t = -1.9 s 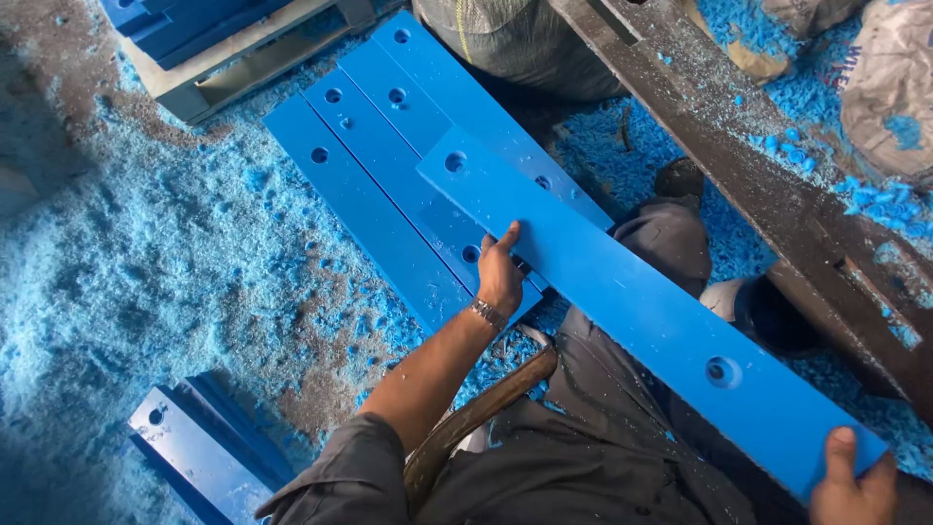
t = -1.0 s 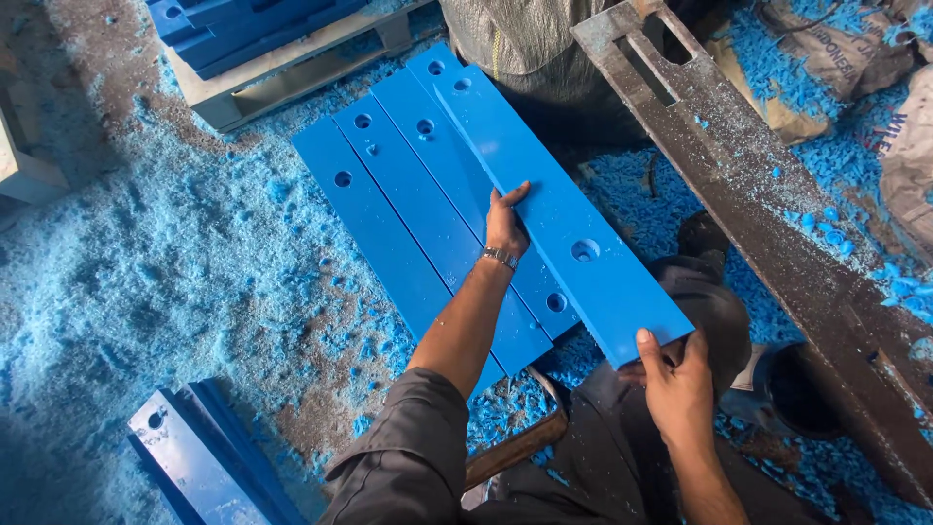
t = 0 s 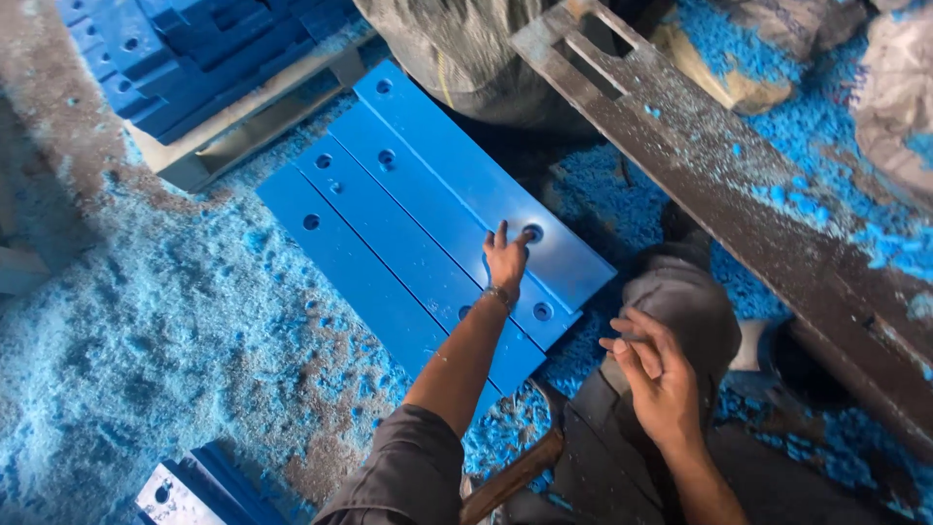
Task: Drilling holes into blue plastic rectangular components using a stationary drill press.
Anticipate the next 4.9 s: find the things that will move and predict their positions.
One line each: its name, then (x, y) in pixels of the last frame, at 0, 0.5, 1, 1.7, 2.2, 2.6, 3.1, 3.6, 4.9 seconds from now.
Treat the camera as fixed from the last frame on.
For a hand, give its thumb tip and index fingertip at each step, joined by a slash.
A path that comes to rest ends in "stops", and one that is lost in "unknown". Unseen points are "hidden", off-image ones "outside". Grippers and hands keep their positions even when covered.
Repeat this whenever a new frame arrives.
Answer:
blue plastic plank with two holes: hidden hidden outside outside outside outside outside outside (703, 331)
left hand: (529, 232)/(505, 221) (532, 247)/(524, 239) outside outside outside outside outside outside (612, 274)/(609, 230)
right hand: (621, 347)/(628, 313) (772, 501)/(792, 472) outside outside outside outside outside outside outside

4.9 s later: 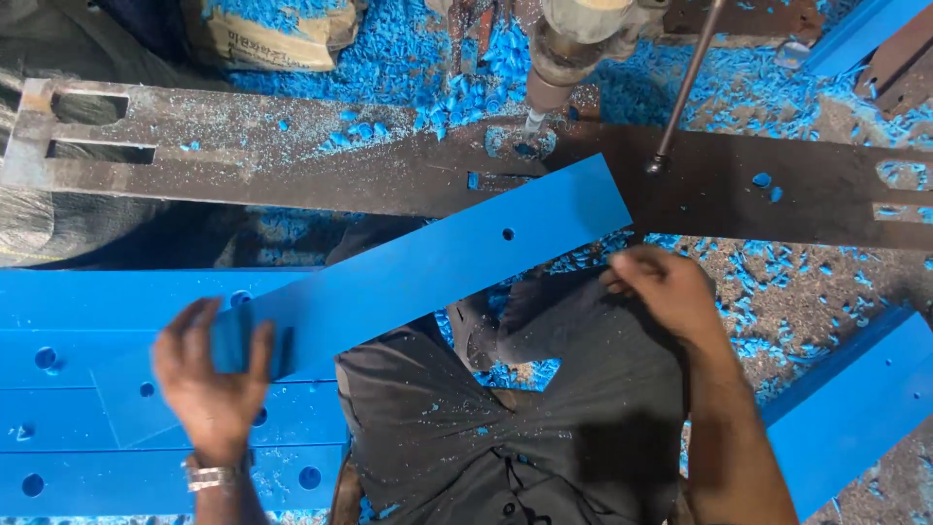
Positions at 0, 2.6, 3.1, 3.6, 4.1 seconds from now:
blue plastic plank with two holes: (372, 296) (402, 235) stops
metal drill press feed handle: (688, 80) hidden (765, 64) (734, 29) (721, 24)
left hand: (265, 327)/(217, 307) (506, 202)/(480, 121) (507, 202)/(482, 122) (510, 201)/(455, 121) (511, 205)/(457, 125)

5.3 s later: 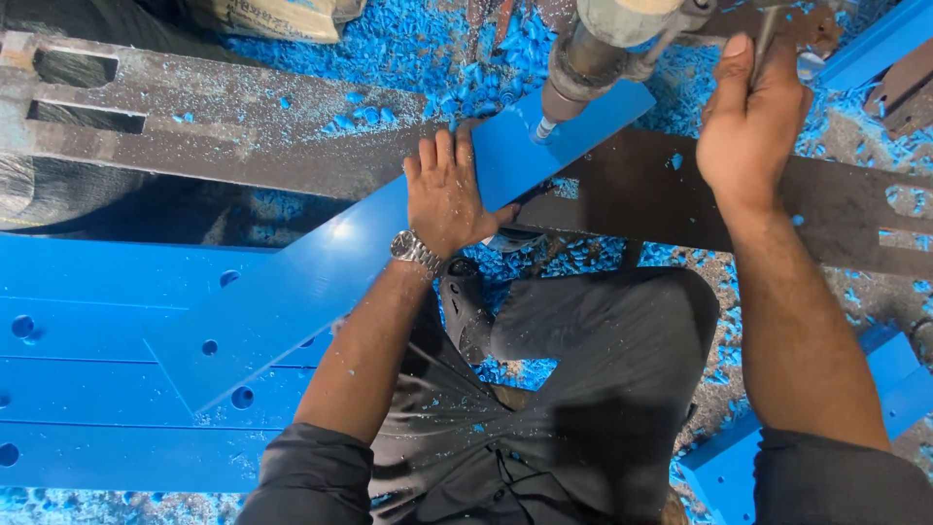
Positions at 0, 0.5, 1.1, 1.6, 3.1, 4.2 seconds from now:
blue plastic plank with two holes: (399, 241) (401, 236) (399, 233) (398, 231) (400, 222) (399, 200)
metal drill press feed handle: (764, 41) (760, 37) (750, 43) (749, 43) (743, 54) (744, 46)
left hand: (514, 214)/(459, 127) (481, 225)/(414, 156) (478, 228)/(412, 154) (476, 231)/(410, 155) (474, 227)/(414, 153) (468, 216)/(410, 135)
right hand: (732, 41)/(728, 53) (731, 43)/(725, 64) (730, 47)/(723, 53) (723, 43)/(727, 32) (712, 52)/(698, 88) (705, 42)/(693, 77)

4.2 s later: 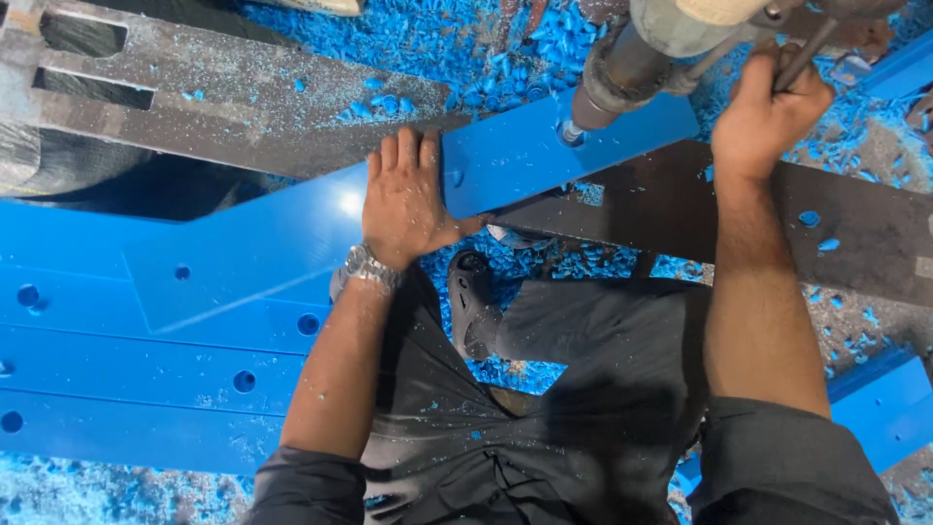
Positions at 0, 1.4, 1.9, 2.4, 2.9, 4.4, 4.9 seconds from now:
blue plastic plank with two holes: (411, 204) (410, 188) (403, 181) (409, 175) (401, 171) (395, 181) (406, 175)
left hand: (484, 225)/(426, 135) (476, 221)/(427, 119) (465, 217)/(423, 110) (467, 215)/(428, 111) (459, 220)/(425, 111) (465, 224)/(427, 118) (466, 225)/(428, 118)
right hand: (757, 50)/(739, 88) (749, 36)/(744, 71) (761, 21)/(749, 53) (756, 31)/(752, 43) (777, 56)/(811, 34) unknown

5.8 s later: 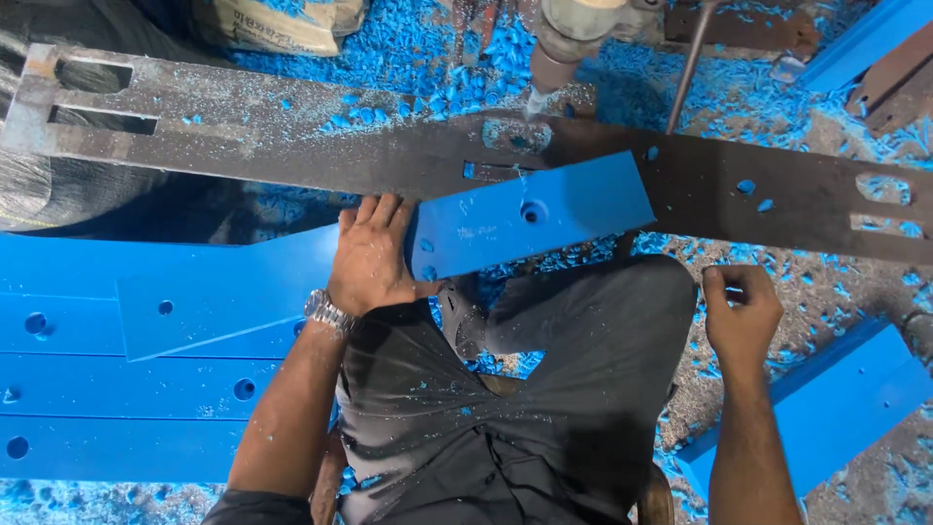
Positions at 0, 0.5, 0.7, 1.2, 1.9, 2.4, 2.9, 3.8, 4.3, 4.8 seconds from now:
blue plastic plank with two holes: (389, 251) (468, 326) (472, 332) (475, 334) (464, 334) (464, 338) (460, 341) (646, 190) (627, 338) (437, 307)
left hand: (437, 291)/(413, 201) (509, 368)/(500, 273) (515, 378)/(510, 283) (513, 381)/(506, 283) (506, 383)/(496, 284) (503, 387)/(496, 287) (479, 393)/(476, 328) (604, 411)/(520, 312) (506, 381)/(514, 312) (360, 403)/(352, 306)
right hand: (714, 270)/(720, 274) (611, 311)/(627, 299) (599, 308)/(616, 308) (591, 207)/(604, 201) (539, 176)/(566, 166) (544, 252)/(547, 233) (474, 307)/(500, 301) (725, 264)/(715, 245) (777, 371)/(744, 296) (535, 286)/(515, 280)

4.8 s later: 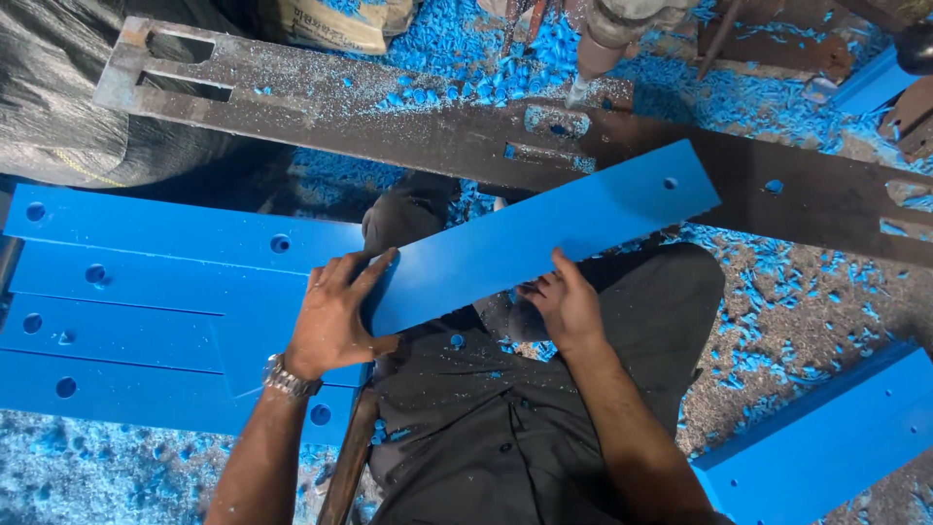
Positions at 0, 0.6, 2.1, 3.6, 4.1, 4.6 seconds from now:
blue plastic plank with two holes: (469, 265) (433, 249) (412, 226) (405, 231) stops
metal drill press feed handle: (720, 38) (720, 38) (743, 15) hidden hidden hidden
left hand: (393, 347)/(394, 251) (421, 311)/(415, 232) (497, 218)/(507, 139) (540, 188)/(524, 106) stops
right hand: (562, 255)/(541, 251) (642, 187)/(633, 193) (724, 68)/(710, 107) unknown

